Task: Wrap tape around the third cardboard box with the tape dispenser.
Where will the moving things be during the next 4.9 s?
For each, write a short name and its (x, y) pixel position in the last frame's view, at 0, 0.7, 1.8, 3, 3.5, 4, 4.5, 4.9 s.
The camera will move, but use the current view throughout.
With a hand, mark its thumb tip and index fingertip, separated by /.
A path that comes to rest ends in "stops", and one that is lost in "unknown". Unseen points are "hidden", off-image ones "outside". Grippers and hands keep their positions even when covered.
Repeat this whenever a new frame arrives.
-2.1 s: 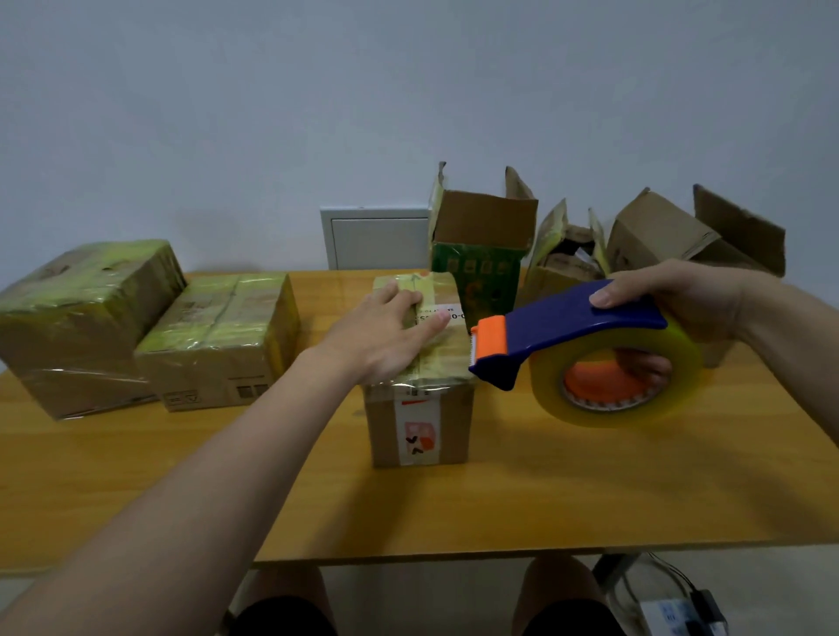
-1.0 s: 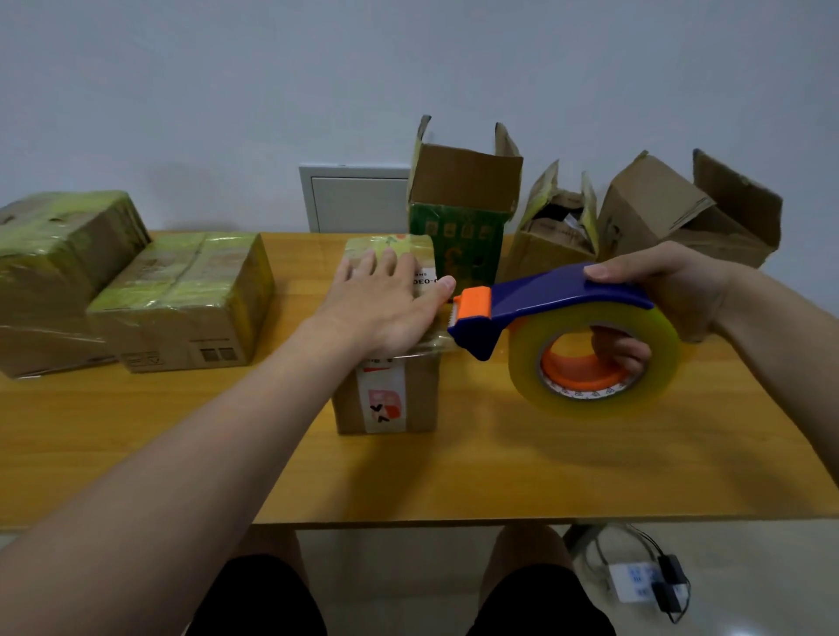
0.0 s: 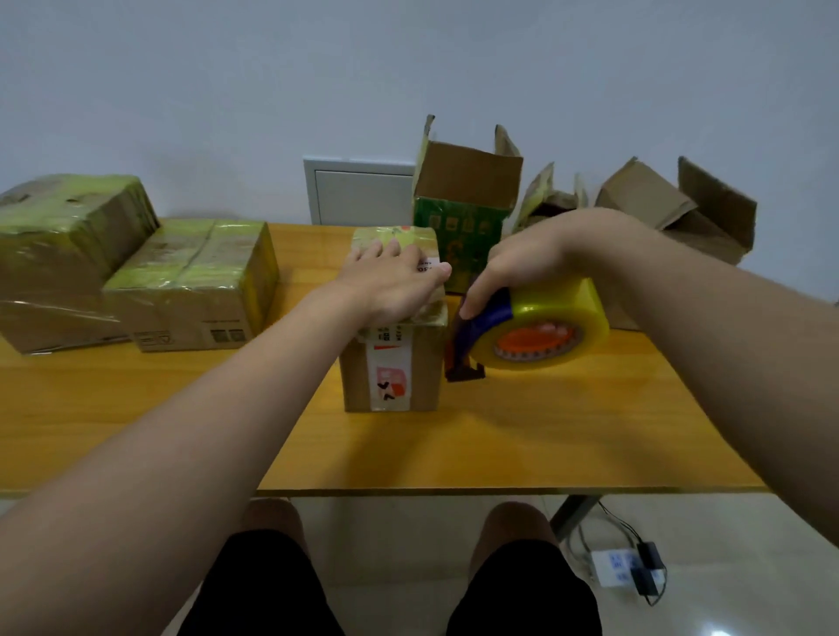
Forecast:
blue and orange tape dispenser with yellow tape: (528, 328) (435, 191) (424, 202) (439, 203) (445, 207) (498, 176) (475, 188) (474, 202)
narrow brown cardboard box with white labels: (393, 327) (393, 327) (393, 327) (393, 327) (392, 331) (391, 328) (371, 322) (384, 322)
left hand: (446, 261)/(421, 254) (401, 316)/(403, 290) (456, 326)/(400, 287) (315, 297)/(347, 284) (408, 291)/(390, 291) (414, 332)/(411, 280) (461, 339)/(428, 296) (452, 339)/(418, 305)
right hand: (448, 311)/(483, 325) (445, 135)/(428, 167) (436, 212)/(411, 232) (445, 227)/(420, 235) (471, 200)/(431, 219) (531, 153)/(502, 156) (504, 174)/(473, 172) (510, 182)/(461, 218)

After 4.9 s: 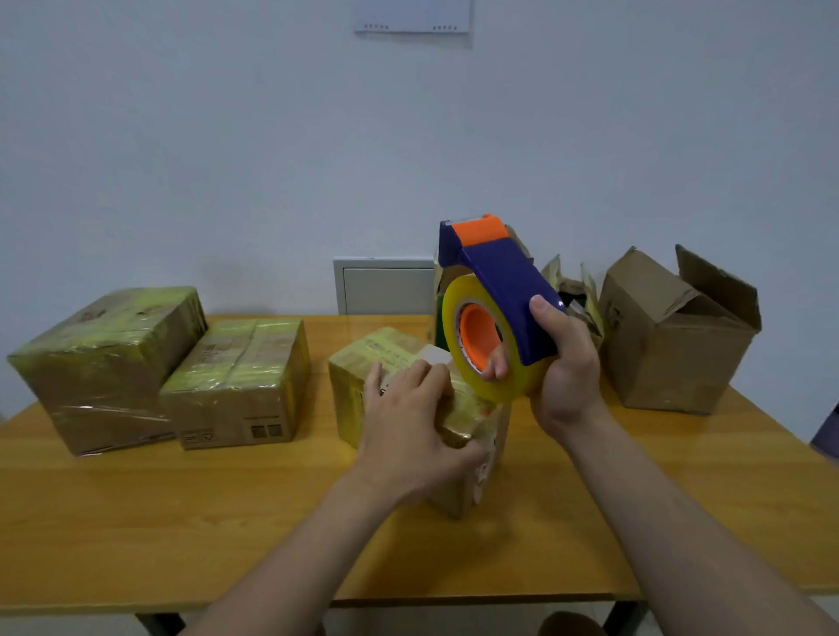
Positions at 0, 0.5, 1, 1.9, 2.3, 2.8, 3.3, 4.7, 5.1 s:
blue and orange tape dispenser with yellow tape: (498, 312) (484, 359) (465, 357) (495, 390) (505, 403) (485, 397) (476, 395) (564, 413) (566, 423)
narrow brown cardboard box with white labels: (417, 416) (411, 438) stops
left hand: (485, 435)/(451, 401) (369, 461)/(404, 415) (367, 322)/(383, 332) (364, 397)/(345, 370) (364, 421)/(359, 404) (361, 420)/(352, 430) (362, 422)/(338, 417) (441, 387)/(395, 356) (452, 369)/(443, 354)
right hand: (530, 299)/(487, 323) (506, 312)/(458, 352) (478, 320)/(478, 370) (498, 326)/(491, 387) (493, 339)/(481, 395) (459, 351)/(453, 389) (433, 354)/(445, 397) (550, 376)/(538, 411) (559, 384)/(558, 425)

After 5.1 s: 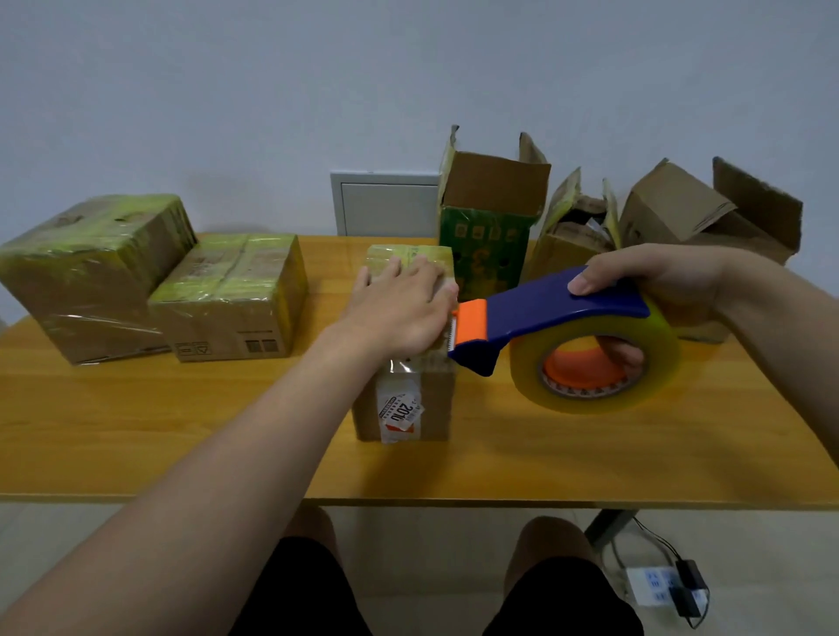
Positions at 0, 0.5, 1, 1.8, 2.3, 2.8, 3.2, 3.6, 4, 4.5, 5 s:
blue and orange tape dispenser with yellow tape: (574, 334) (599, 334) (602, 314) (540, 360) (544, 242) (424, 211) (438, 213) (446, 214) (450, 214) (454, 215) (443, 216)
left hand: (453, 282)/(445, 269) (469, 289)/(444, 262) (486, 283)/(447, 264) (470, 300)/(443, 263) (429, 274)/(423, 286) (396, 345)/(388, 330) (384, 315)/(388, 335) (407, 287)/(401, 317) (455, 366)/(401, 339) (481, 358)/(412, 307) (477, 336)/(415, 299)
right hand: (571, 290)/(565, 338) (583, 286)/(575, 335) (584, 269)/(593, 320) (462, 340)/(499, 349) (521, 171)/(516, 205) (435, 200)/(422, 229) (447, 230)/(432, 251) (459, 230)/(440, 241) (466, 227)/(442, 232) (467, 232)/(449, 244) (464, 222)/(438, 231)

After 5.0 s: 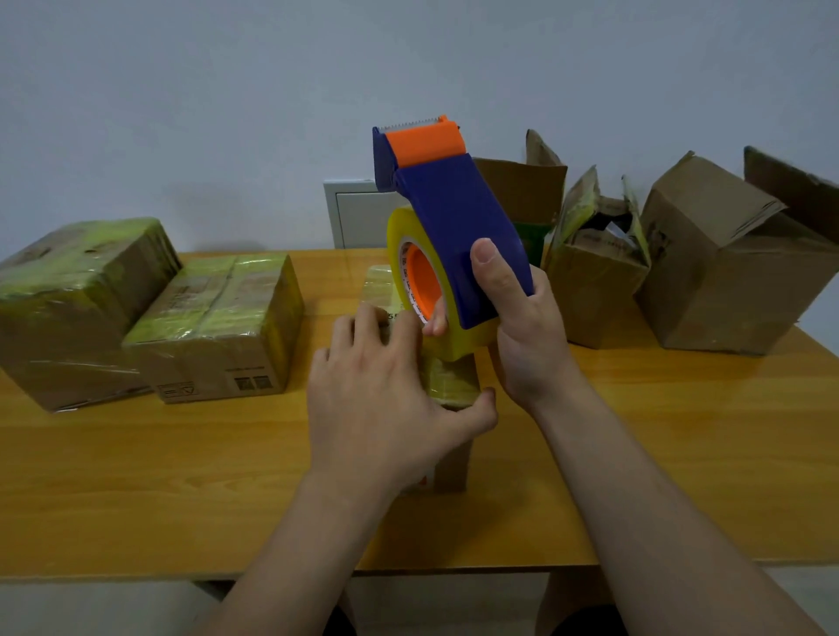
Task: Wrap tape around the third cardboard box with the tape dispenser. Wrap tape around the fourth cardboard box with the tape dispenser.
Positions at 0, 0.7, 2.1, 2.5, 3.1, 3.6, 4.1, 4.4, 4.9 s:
blue and orange tape dispenser with yellow tape: (450, 240) (462, 243) (468, 241) (456, 234) (514, 324) (520, 328) (605, 270) (665, 227) (622, 221)
narrow brown cardboard box with white labels: (419, 384) (419, 384) (419, 384) (375, 367) (351, 286) stops
green printed cardboard box: (527, 210) (527, 210) (527, 210) (527, 210) (527, 210) (552, 212) (536, 257) hidden (535, 477)
left hand: (496, 379)/(420, 333) (408, 411)/(431, 376) (400, 416)/(393, 342) (436, 405)/(391, 315) (407, 292)/(375, 232) (496, 199)/(497, 165) (459, 233)/(458, 231) (503, 304)/(475, 311) (496, 305)/(456, 293)
right hand: (476, 247)/(445, 256) (482, 272)/(454, 304) (472, 261)/(446, 264) (457, 244)/(438, 251) (516, 332)/(493, 338) (515, 338)/(501, 335) (610, 278)/(572, 286) (639, 218)/(642, 227) (565, 241)/(604, 252)

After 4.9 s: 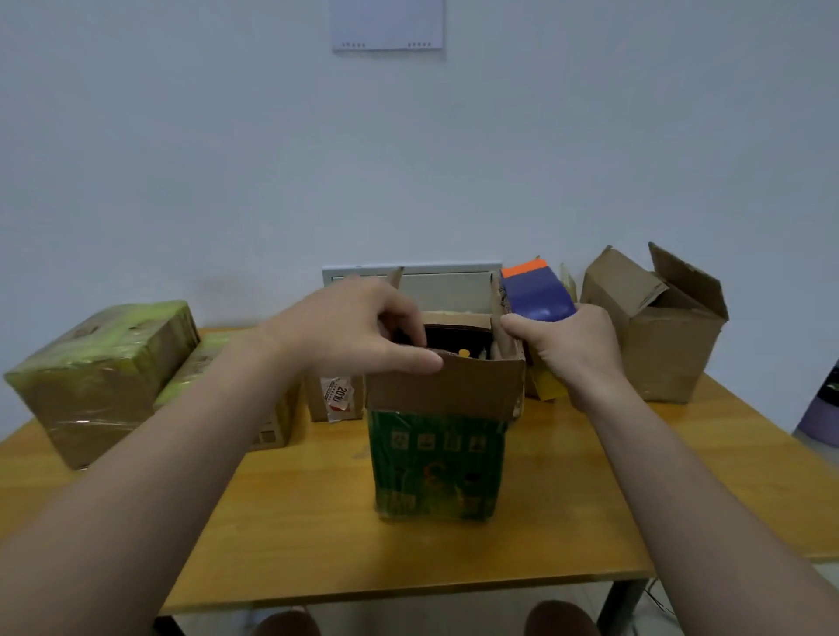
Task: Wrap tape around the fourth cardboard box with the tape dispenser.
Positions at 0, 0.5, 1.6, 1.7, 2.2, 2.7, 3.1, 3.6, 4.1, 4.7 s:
blue and orange tape dispenser with yellow tape: (539, 302) (545, 300) (489, 288) (487, 301) (512, 318) (516, 278) (509, 302) (500, 309) (494, 307) (488, 306)
green printed cardboard box: (442, 413) (441, 412) (451, 439) (450, 436) (469, 438) (481, 422) (481, 420) (489, 418) stops
left hand: (447, 357)/(424, 352) (468, 355)/(461, 328) (386, 444)/(438, 360) (375, 433)/(440, 356) (449, 460)/(459, 353) (552, 414)/(458, 368) (464, 394)/(440, 354) (465, 407)/(428, 357) (394, 314)/(410, 325) (403, 330)/(410, 331)
right hand: (502, 315)/(532, 322) (505, 309)/(533, 316) (507, 241)/(480, 274) (505, 253)/(475, 285) (523, 259)/(502, 277) (552, 224)/(545, 259) (524, 244)/(509, 267) (502, 256)/(491, 279) (494, 258)/(481, 282) (491, 253)/(478, 275)

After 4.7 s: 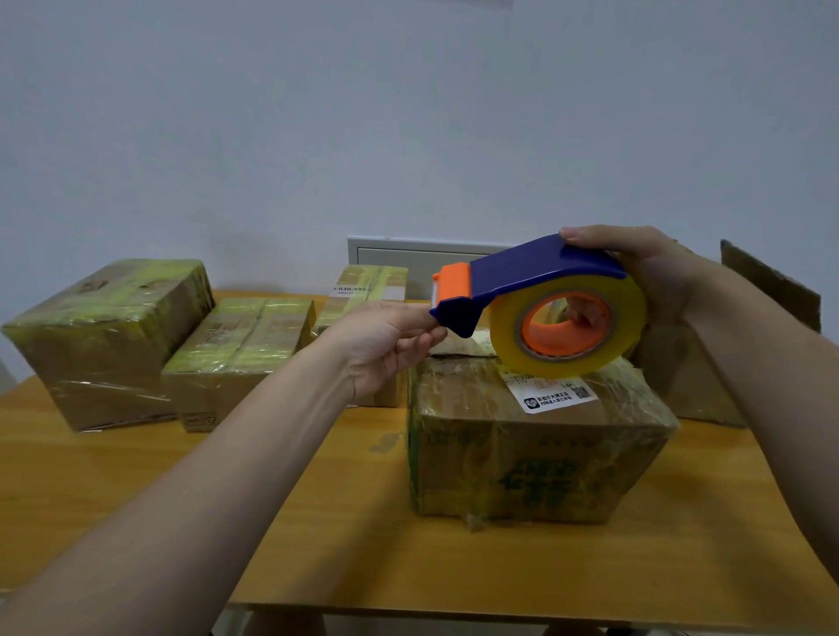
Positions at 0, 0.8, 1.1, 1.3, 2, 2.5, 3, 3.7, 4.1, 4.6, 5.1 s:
blue and orange tape dispenser with yellow tape: (553, 304) (564, 296) (564, 299) (575, 300) (573, 307) (570, 309) (567, 309) (572, 333) (615, 342) (617, 340) (698, 371)
green printed cardboard box: (531, 428) (531, 428) (531, 428) (531, 428) (531, 428) (531, 428) (530, 424) (502, 452) (491, 456) (486, 451) (484, 453)
left hand: (442, 320)/(450, 322) (412, 342)/(415, 345) (409, 339)/(411, 343) (422, 335)/(421, 339) (434, 336)/(414, 328) (464, 328)/(441, 275) (479, 430)/(464, 324) (415, 465)/(442, 341) (478, 408)/(431, 351) (536, 452)/(504, 362) (537, 450)/(512, 340)
right hand: (566, 240)/(546, 266) (555, 231)/(542, 257) (553, 236)/(540, 256) (584, 231)/(568, 259) (571, 243)/(554, 268) (563, 244)/(553, 266) (562, 246)/(546, 268) (561, 262)/(570, 315) (587, 275)/(598, 320) (627, 272)/(586, 305) (698, 306)/(686, 349)

